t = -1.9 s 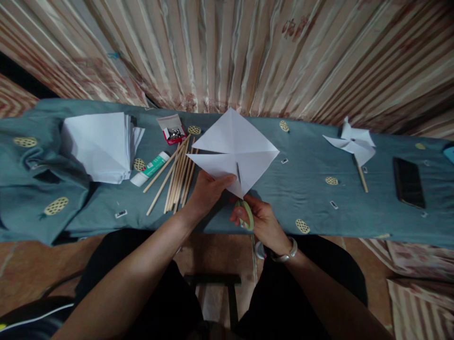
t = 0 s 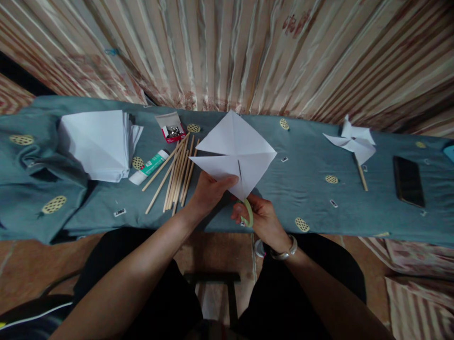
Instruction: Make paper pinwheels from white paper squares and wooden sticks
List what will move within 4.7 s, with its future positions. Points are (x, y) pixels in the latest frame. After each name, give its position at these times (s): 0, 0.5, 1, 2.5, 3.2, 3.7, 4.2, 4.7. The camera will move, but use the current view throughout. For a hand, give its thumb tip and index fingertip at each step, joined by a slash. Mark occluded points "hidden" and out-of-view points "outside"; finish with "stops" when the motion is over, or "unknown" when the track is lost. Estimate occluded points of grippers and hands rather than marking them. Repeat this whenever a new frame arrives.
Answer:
creased white paper square with slits: (235, 155) (233, 150) (222, 139) (235, 159) (224, 142) (228, 145) stops
green-handled scissors: (245, 200) (243, 203) (279, 195) (278, 176) (256, 210) stops
left hand: (240, 179)/(234, 180) (236, 174)/(231, 170) (225, 165)/(219, 153) (227, 162)/(222, 156) (214, 150)/(215, 143) (216, 153)/(217, 146) stops
right hand: (234, 204)/(235, 210) (235, 211)/(232, 213) (275, 199)/(265, 200) (268, 177)/(263, 184) (250, 222)/(241, 216) (249, 222)/(241, 217) stops

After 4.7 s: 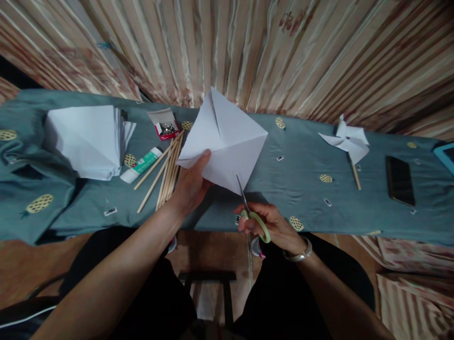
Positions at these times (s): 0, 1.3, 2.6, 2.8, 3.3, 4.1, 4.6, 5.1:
creased white paper square with slits: (223, 144) (220, 144) (227, 150) (226, 149) (226, 149) (230, 154) stops
left hand: (211, 151)/(210, 143) (210, 151)/(208, 143) (231, 171)/(217, 145) (230, 170)/(217, 145) (231, 170)/(218, 147) (231, 174)/(220, 149) (231, 174)/(221, 151) (234, 177)/(224, 154)
right hand: (240, 224)/(235, 216) (237, 222)/(235, 217) (235, 220)/(234, 213) (235, 220)/(233, 213) (233, 220)/(233, 213) (234, 216)/(233, 213) stops

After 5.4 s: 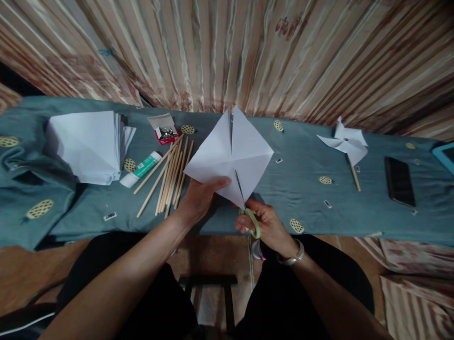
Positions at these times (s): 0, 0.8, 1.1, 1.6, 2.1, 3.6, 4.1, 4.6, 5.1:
left hand: (232, 180)/(220, 156) (234, 180)/(220, 155) (233, 181)/(221, 156) (232, 179)/(220, 152) (234, 182)/(224, 156) (234, 178)/(221, 151) (235, 182)/(224, 155) (234, 181)/(225, 167) (227, 165)/(224, 165)
right hand: (233, 219)/(231, 213) (235, 217)/(234, 216) (236, 217)/(233, 215) (237, 218)/(231, 209) (238, 216)/(233, 206) (248, 217)/(239, 220) (243, 214)/(236, 217) (241, 212)/(234, 217) (241, 212)/(239, 220)

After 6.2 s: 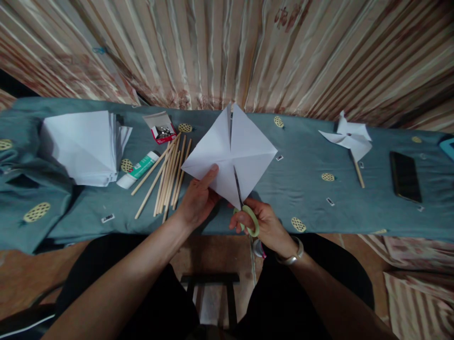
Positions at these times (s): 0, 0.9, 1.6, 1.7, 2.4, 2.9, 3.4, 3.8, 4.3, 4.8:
creased white paper square with slits: (231, 158) (231, 159) (231, 159) (231, 159) (229, 158) (229, 158) (221, 152) (217, 150) (237, 184) (244, 187)
green-handled scissors: (243, 206) (242, 205) (241, 206) (241, 206) (240, 206) (239, 207) (238, 216) (273, 222) (300, 187) (286, 188)
left hand: (222, 165)/(221, 165) (224, 165)/(221, 166) (222, 165)/(221, 165) (222, 165)/(221, 165) (219, 164)/(217, 164) (219, 165)/(219, 165) (210, 158)/(209, 152) (206, 153)/(202, 142) (230, 178)/(229, 178) (233, 177)/(234, 184)
right hand: (233, 214)/(231, 216) (233, 213)/(233, 216) (231, 213)/(230, 218) (232, 214)/(229, 218) (229, 214)/(230, 217) (228, 215)/(228, 214) (230, 225)/(227, 225) (269, 239)/(257, 228) (275, 200)/(284, 179) (268, 197)/(274, 187)

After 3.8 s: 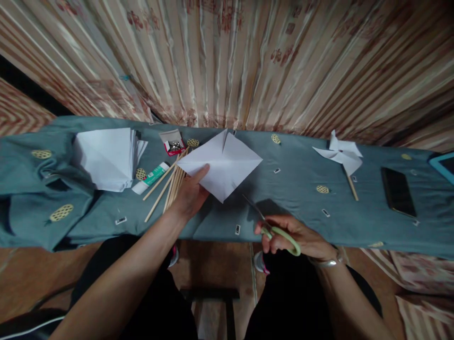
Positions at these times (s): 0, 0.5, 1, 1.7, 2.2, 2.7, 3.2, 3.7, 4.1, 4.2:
creased white paper square with slits: (221, 162) (238, 192) (245, 195) (235, 187) (234, 177) (225, 164) (225, 165) (228, 168) stops
green-handled scissors: (270, 228) (293, 196) (282, 198) (271, 193) (267, 202) (259, 225) (246, 237) stops
left hand: (212, 165)/(208, 156) (232, 186)/(231, 187) (235, 186)/(236, 192) (246, 204)/(241, 193) (240, 195)/(230, 181) (231, 182)/(220, 167) (230, 182)/(221, 166) (235, 188)/(227, 174) stops
right hand: (265, 242)/(256, 234) (271, 208)/(280, 189) (266, 205)/(271, 197) (252, 199)/(260, 192) (249, 207)/(258, 207) (248, 230)/(245, 226) (235, 250)/(232, 242) (234, 245)/(232, 239) stops

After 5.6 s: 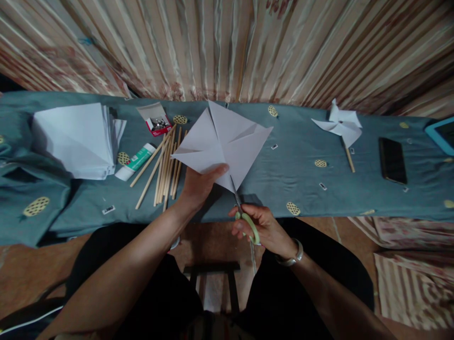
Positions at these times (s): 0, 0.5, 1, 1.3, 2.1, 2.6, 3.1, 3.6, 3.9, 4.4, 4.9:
creased white paper square with slits: (221, 145) (220, 145) (220, 145) (220, 145) (222, 146) (226, 150) (229, 151) (227, 152) (228, 152) (230, 153) (232, 155)
left hand: (228, 166)/(220, 153) (228, 166)/(220, 153) (228, 166)/(219, 150) (228, 166)/(220, 152) (229, 170)/(222, 160) (232, 175)/(225, 163) (233, 177)/(225, 165) (234, 177)/(225, 163) (234, 177)/(226, 163) (236, 179)/(226, 164) (237, 181)/(227, 168)
right hand: (230, 226)/(231, 219) (229, 226)/(231, 219) (229, 226)/(231, 219) (230, 225)/(231, 220) (230, 225)/(233, 218) (231, 223)/(233, 217) (232, 222)/(234, 216) (231, 221)/(233, 217) (232, 221)/(234, 215) (232, 219)/(234, 215) (232, 217)/(234, 214)

